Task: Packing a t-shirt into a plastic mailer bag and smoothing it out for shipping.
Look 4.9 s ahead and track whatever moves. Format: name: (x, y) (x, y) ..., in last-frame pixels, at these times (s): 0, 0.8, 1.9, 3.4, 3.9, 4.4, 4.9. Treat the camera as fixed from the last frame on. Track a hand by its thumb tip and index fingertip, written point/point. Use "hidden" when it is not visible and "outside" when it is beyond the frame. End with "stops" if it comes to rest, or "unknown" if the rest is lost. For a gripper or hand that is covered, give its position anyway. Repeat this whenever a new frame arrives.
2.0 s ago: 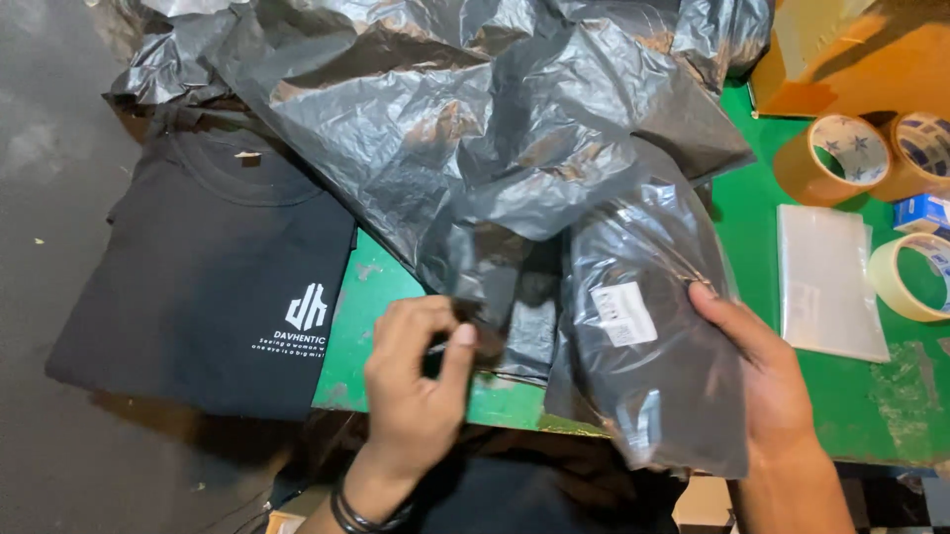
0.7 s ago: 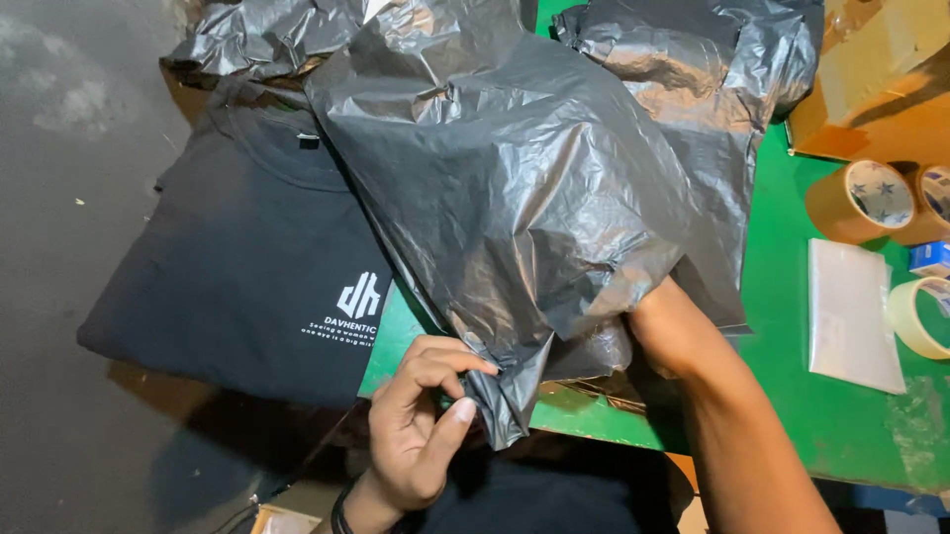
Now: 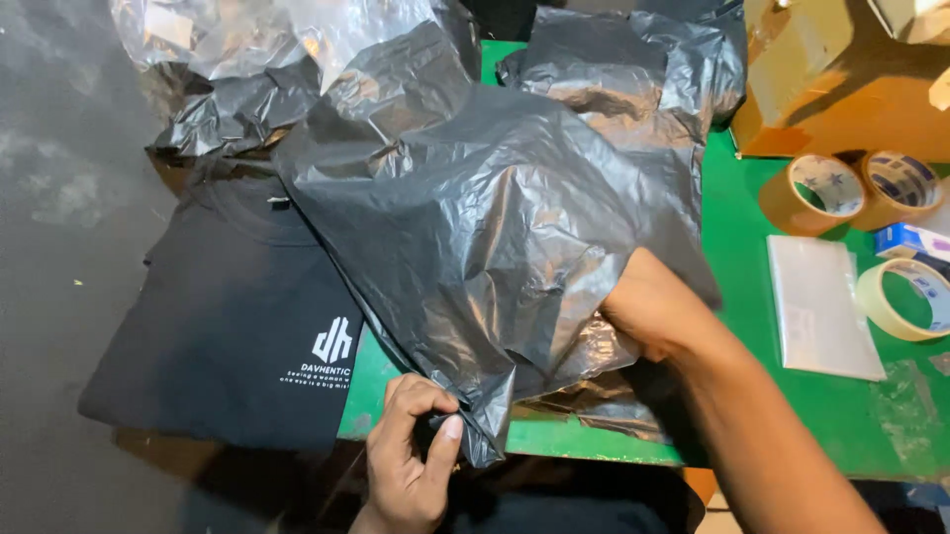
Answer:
black plastic bag: (468, 245) (466, 231) (450, 228) (438, 198) (437, 213) (455, 233) (485, 294)
left hand: (452, 419)/(452, 413) (438, 413)/(439, 407) (493, 438)/(466, 429) (383, 187)/(381, 162) (431, 237)/(417, 171) (448, 390)/(434, 350) (338, 432)/(367, 375)
right hand: (543, 296)/(537, 259) (513, 359)/(527, 344) (532, 280)/(549, 275) (469, 251)/(481, 218) (487, 285)/(485, 234) (676, 271)/(638, 224) (687, 383)/(662, 305)

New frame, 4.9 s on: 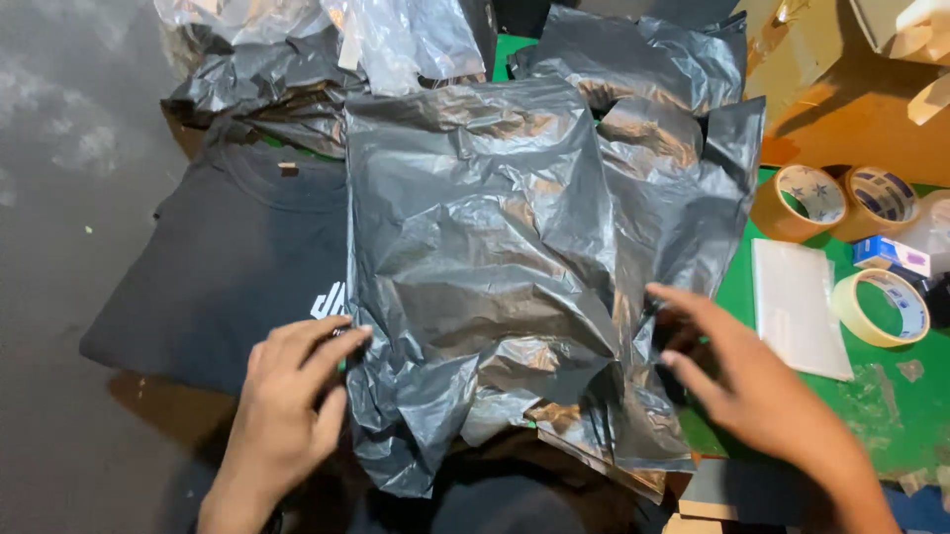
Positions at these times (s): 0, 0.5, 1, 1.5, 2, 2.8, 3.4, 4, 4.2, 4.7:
black plastic bag: (482, 267) (491, 220) (537, 67) (520, 142) (549, 95) (543, 274) (555, 294) (534, 296) (531, 299) (532, 304)
left hand: (331, 384)/(364, 330) (339, 277)/(351, 256) (348, 19)/(349, 16) (403, 166)/(399, 170) (313, 52)/(335, 65) (353, 350)/(425, 334) (545, 186)/(552, 131) (534, 214)/(514, 148) (533, 214)/(513, 149) (534, 223)/(532, 148)
right hand: (667, 365)/(649, 290) (653, 280)/(642, 234) (696, 89)/(710, 63) (642, 167)/(636, 134) (664, 159)/(711, 110) (662, 348)/(635, 323) (657, 207)/(635, 145) (556, 206)/(575, 154) (554, 211)/(577, 154) (549, 225)/(558, 162)

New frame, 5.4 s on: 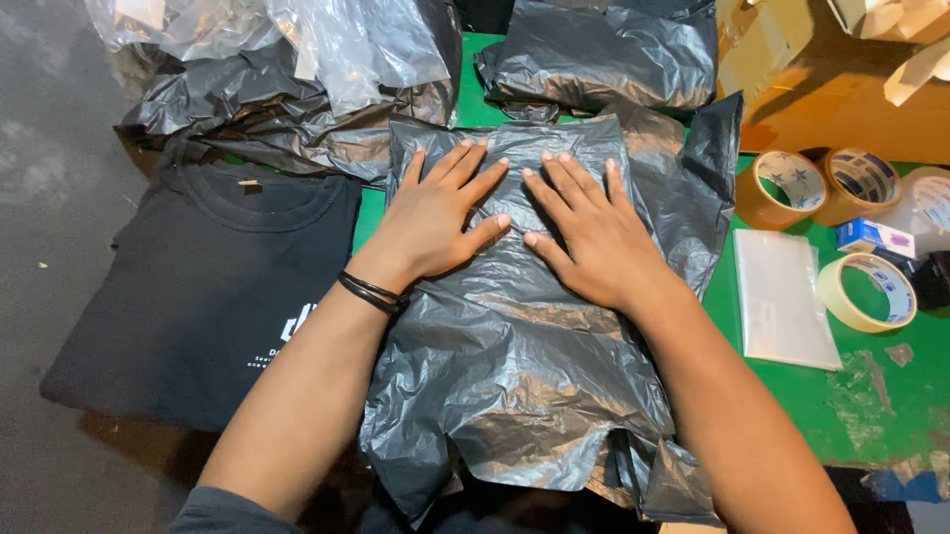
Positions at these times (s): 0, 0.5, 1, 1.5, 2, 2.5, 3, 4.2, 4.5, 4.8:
black plastic bag: (515, 311) (514, 317) (508, 312) (514, 317) (515, 299) (505, 297) (509, 299) (500, 308) (497, 304) (494, 301)
left hand: (506, 222)/(508, 164) (474, 245)/(482, 188) (405, 520)/(421, 414) (639, 348)/(670, 332) (658, 242)/(660, 242) (616, 170)/(590, 179) (598, 149)/(585, 167) (580, 132)/(578, 147) (582, 133)/(581, 149) (591, 136)/(579, 157)
right hand: (530, 238)/(523, 177) (562, 329)/(534, 264) (695, 507)/(634, 434) (708, 516)/(662, 485) (748, 514)/(678, 446) (612, 393)/(597, 361) (597, 303)/(604, 247) (595, 199)/(593, 151) (602, 295)/(575, 239) (597, 368)/(563, 305)

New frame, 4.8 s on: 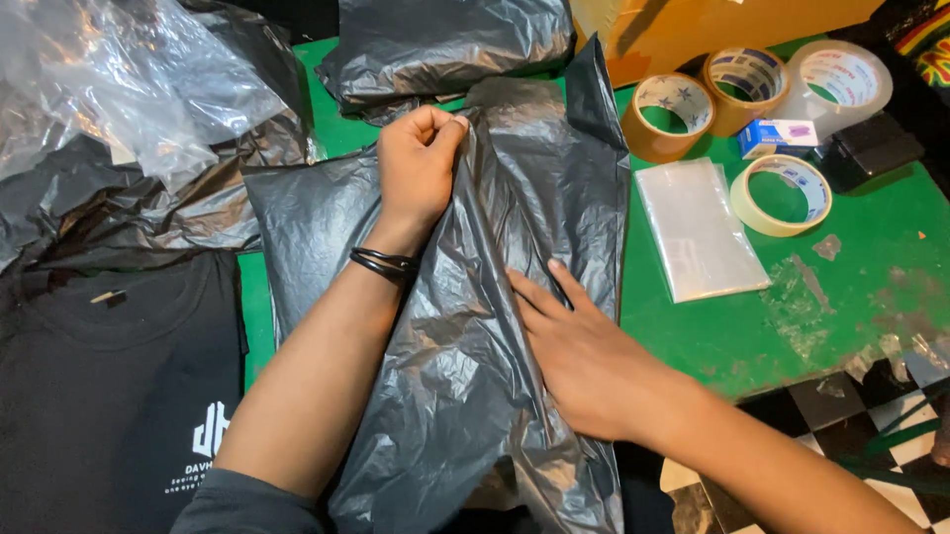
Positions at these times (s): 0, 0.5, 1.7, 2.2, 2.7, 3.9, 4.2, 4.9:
black plastic bag: (416, 326) (438, 328) (426, 328) (434, 320) (435, 313) (435, 324) (439, 328) (438, 339)
left hand: (462, 118)/(456, 144) (487, 128)/(472, 156) (577, 320)/(562, 298) (567, 308)/(565, 297) (564, 302)/(568, 289) (570, 313)/(576, 283) (576, 308)/(551, 300) (544, 362)/(579, 308)
right hand: (533, 366)/(479, 313) (543, 355)/(552, 356) (580, 423)/(605, 434) (598, 426)/(613, 419) (631, 475)/(633, 460) outside/(644, 516) outside outside

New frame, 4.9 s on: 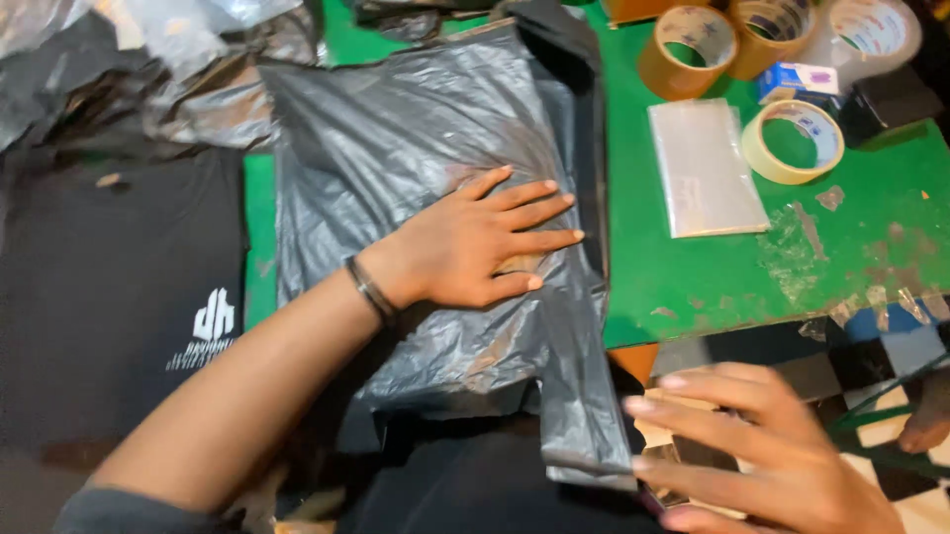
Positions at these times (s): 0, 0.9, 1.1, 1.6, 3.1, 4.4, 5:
black plastic bag: (438, 252) (438, 225) (436, 227) (401, 247) (377, 248) (423, 252) (428, 258)
left hand: (539, 283)/(579, 237) (552, 312)/(592, 257) (561, 357)/(609, 304) (308, 293)/(279, 286) (278, 361)/(282, 383) (318, 383)/(307, 381) (297, 168)/(280, 186)
right hand: (665, 517)/(630, 460) (510, 32)/(525, 42) (507, 31)/(528, 27) (303, 68)/(336, 45) (297, 44)/(301, 51) (285, 54)/(300, 63) (286, 56)/(286, 54)

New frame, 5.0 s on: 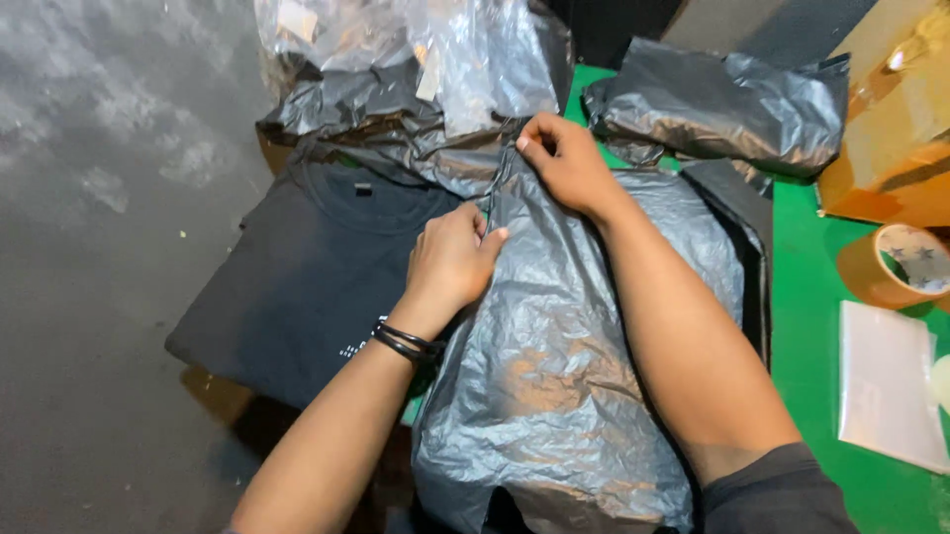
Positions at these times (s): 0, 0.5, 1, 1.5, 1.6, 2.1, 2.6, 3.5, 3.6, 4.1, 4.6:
left hand: (501, 236)/(480, 244) (492, 226)/(487, 228) (490, 234)/(490, 236) (481, 240)/(480, 250) (479, 243)/(481, 255) (491, 239)/(454, 258) (497, 299)/(452, 314) (479, 302)/(436, 329) (477, 300)/(441, 333) (483, 318)/(443, 344) (472, 348)/(445, 355)

